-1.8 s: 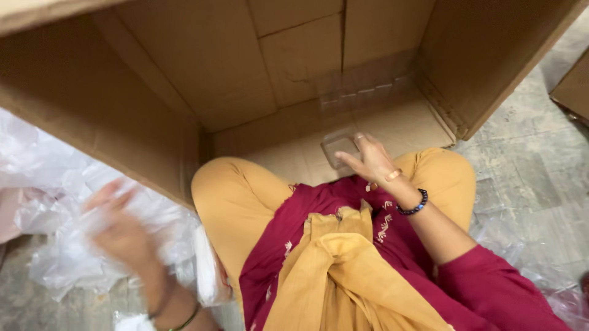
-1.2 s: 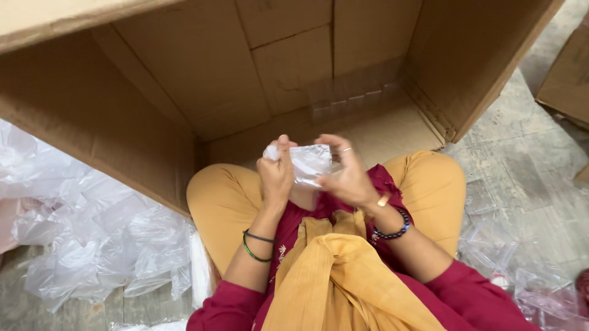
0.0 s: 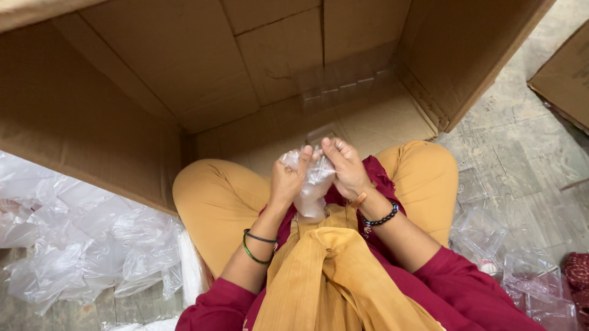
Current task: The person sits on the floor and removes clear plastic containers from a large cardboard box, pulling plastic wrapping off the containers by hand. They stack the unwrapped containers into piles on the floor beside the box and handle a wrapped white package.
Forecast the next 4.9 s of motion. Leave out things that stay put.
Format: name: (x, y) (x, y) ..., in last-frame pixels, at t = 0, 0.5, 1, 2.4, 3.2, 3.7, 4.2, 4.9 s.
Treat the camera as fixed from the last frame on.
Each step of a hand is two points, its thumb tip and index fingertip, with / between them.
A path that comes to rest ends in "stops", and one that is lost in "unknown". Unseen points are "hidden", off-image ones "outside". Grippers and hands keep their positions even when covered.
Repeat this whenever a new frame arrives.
large cardboard box: (267, 74) (267, 74) (267, 74) (267, 74) (267, 74) (267, 74) (267, 74) (264, 21)
stack of clear plastic containers: (345, 81) (345, 81) (345, 81) (347, 91) (313, 104) (280, 125) (294, 107) (286, 70)
thin clear plastic bag: (311, 181) (319, 167) (326, 156) hidden hidden hidden hidden hidden
thin clear plastic bag: hidden hidden hidden hidden (288, 157) (229, 167) (230, 138) (232, 82)
left hand: (308, 151)/(310, 164) (303, 132)/(303, 128) (309, 117)/(309, 122) unknown
right hand: (328, 143)/(325, 150) (344, 113)/(346, 117) (343, 113)/(335, 121) (381, 75)/(385, 69) (364, 90)/(362, 91) (317, 141)/(316, 140) (313, 151)/(316, 142) (306, 119)/(306, 105)

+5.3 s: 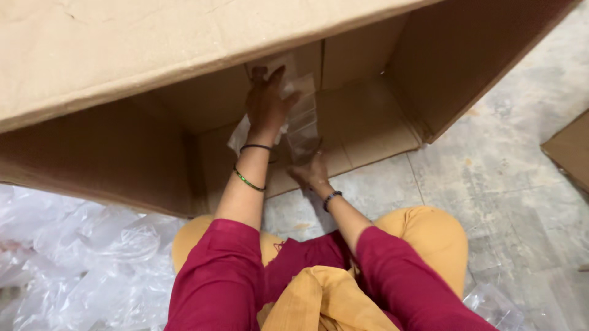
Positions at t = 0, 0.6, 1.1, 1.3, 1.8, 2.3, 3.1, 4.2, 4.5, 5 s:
stack of clear plastic containers: (296, 115) (314, 178) (318, 196) (311, 191) (302, 215) stops
thin clear plastic bag: (241, 135) (251, 240) (251, 254) (280, 248) (285, 272) (287, 291) (292, 274) (300, 296) outside (287, 220)
left hand: (298, 94)/(282, 66) (317, 205)/(310, 169) (318, 222)/(307, 190) (296, 197)/(280, 179) (258, 227)/(269, 211) (289, 249)/(289, 248) (291, 242)/(297, 239) (285, 261)/(283, 272) outside/(263, 322) (258, 177)/(267, 185)
right hand: (285, 165)/(325, 128) (300, 216)/(334, 199) (351, 174)/(343, 160) (318, 185)/(319, 162) (315, 241)/(321, 209) (310, 247)/(307, 249) (320, 235)/(318, 240) (332, 251)/(330, 256) (346, 310)/(334, 284) (310, 165)/(316, 177)

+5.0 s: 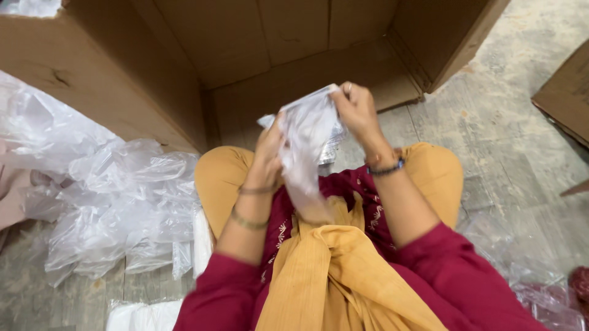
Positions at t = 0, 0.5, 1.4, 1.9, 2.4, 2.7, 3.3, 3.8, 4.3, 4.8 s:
thin clear plastic bag: (306, 147) (254, 229) (171, 190) hidden hidden hidden hidden hidden hidden hidden
thin clear plastic bag: hidden hidden hidden (278, 185) (302, 184) (304, 187) (306, 196) (301, 176) (251, 209) (243, 249)
left hand: (279, 113)/(286, 122) (240, 202)/(248, 207) (153, 162)/(162, 163) (245, 144)/(265, 147) (297, 158)/(297, 158) (304, 162)/(302, 159) (303, 164)/(308, 167) (290, 143)/(292, 141) (251, 180)/(257, 181) (240, 244)/(250, 242)
right hand: (329, 94)/(334, 106) (266, 185)/(262, 188) (266, 182)/(268, 176) (295, 168)/(293, 151) (325, 150)/(322, 146) (323, 156)/(321, 153) (323, 163)/(322, 168) (345, 136)/(346, 131) (293, 168)/(289, 172) (254, 207)/(254, 213)

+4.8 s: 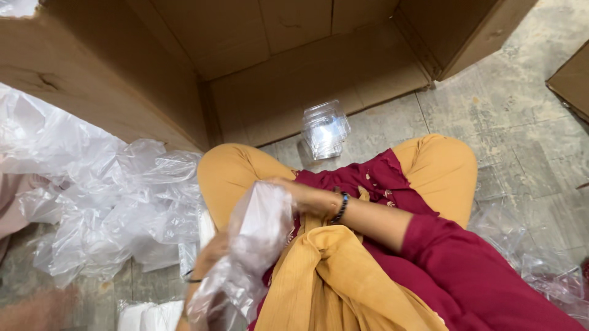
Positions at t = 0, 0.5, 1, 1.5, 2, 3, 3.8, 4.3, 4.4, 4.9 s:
thin clear plastic bag: (248, 244) (144, 218) hidden hidden hidden hidden hidden hidden hidden hidden
thin clear plastic bag: hidden hidden (200, 170) (292, 165) (305, 186) (259, 202) (99, 163) hidden hidden hidden
thin clear plastic bag: hidden hidden hidden hidden hidden hidden hidden (249, 147) (276, 161) (306, 162)
left hand: (246, 238)/(256, 236) (91, 205)/(102, 196) (192, 148)/(204, 135) (283, 132)/(285, 137) (277, 153)/(291, 156) (233, 192)/(239, 194) (110, 152)/(113, 176) (231, 131)/(243, 123) (249, 128)/(261, 125) (299, 130)/(306, 140)
right hand: (259, 200)/(259, 206) (286, 185)/(293, 186) (282, 152)/(281, 144) (309, 135)/(309, 130) (330, 147)/(328, 147) (262, 169)/(259, 174) (273, 166)/(278, 163) (266, 143)/(265, 139) (280, 143)/(279, 136) (319, 131)/(317, 136)

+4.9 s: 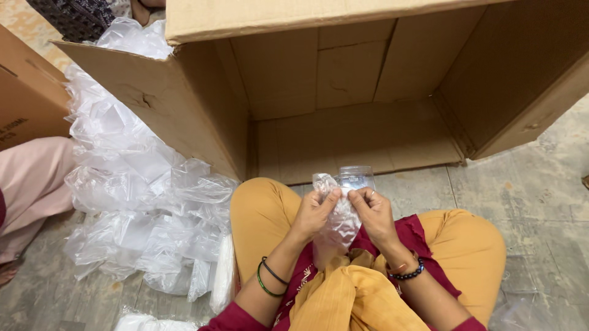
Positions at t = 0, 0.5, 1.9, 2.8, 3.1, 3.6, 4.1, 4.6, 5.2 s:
large cardboard box: (341, 87) (341, 87) (341, 87) (341, 87) (341, 87) (341, 87) (359, 36) (380, 42) (433, 60)
stack of clear plastic containers: (356, 181) (356, 181) (356, 181) (356, 181) (344, 192) (356, 198) stops
thin clear plastic bag: (335, 221) (346, 234) (301, 210) (312, 264) (146, 219) (139, 215) hidden hidden hidden
left hand: (335, 190)/(339, 200) (329, 197)/(334, 199) (280, 191)/(286, 189) (279, 262)/(292, 267) (130, 227)/(142, 239) (167, 215)/(139, 223) (223, 100)/(195, 87) (246, 56)/(231, 39) (340, 71)/(327, 38)
right hand: (353, 194)/(350, 199) (378, 207)/(376, 206) (328, 199)/(321, 204) (284, 257)/(285, 248) (330, 195)/(348, 166) (362, 179)/(377, 158) (393, 148)/(388, 134) (439, 149)/(430, 139) (516, 177)/(516, 162)

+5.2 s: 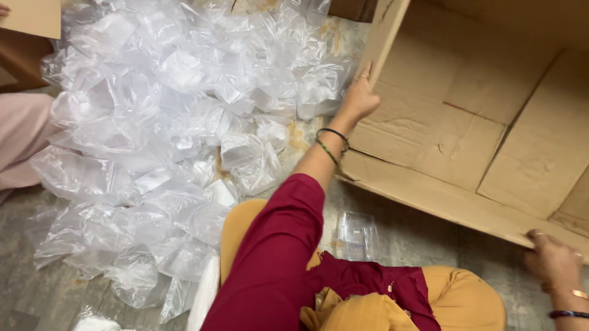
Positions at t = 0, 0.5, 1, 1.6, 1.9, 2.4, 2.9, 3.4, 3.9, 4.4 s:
large cardboard box: (483, 120) (481, 105) (422, 69) (382, 45) (448, 79) (462, 62) (355, 24) (424, 62) (438, 102) (431, 92)
left hand: (372, 94)/(366, 54) (385, 68)/(381, 63) (296, 52)/(299, 43) (258, 59)/(260, 50) (325, 73)/(324, 65) (329, 30)/(331, 20) (236, 23)/(239, 19) (299, 63)/(299, 58) (274, 197)/(292, 180) (253, 145)/(249, 125)
right hand: (522, 244)/(526, 229) (549, 192)/(553, 181) (485, 145)/(488, 126) (444, 125)/(449, 116) (509, 169)/(520, 154) (501, 143)/(512, 126) (417, 97)/(423, 83) (474, 155)/(486, 144) (446, 176)/(469, 152) (452, 175)/(477, 162)

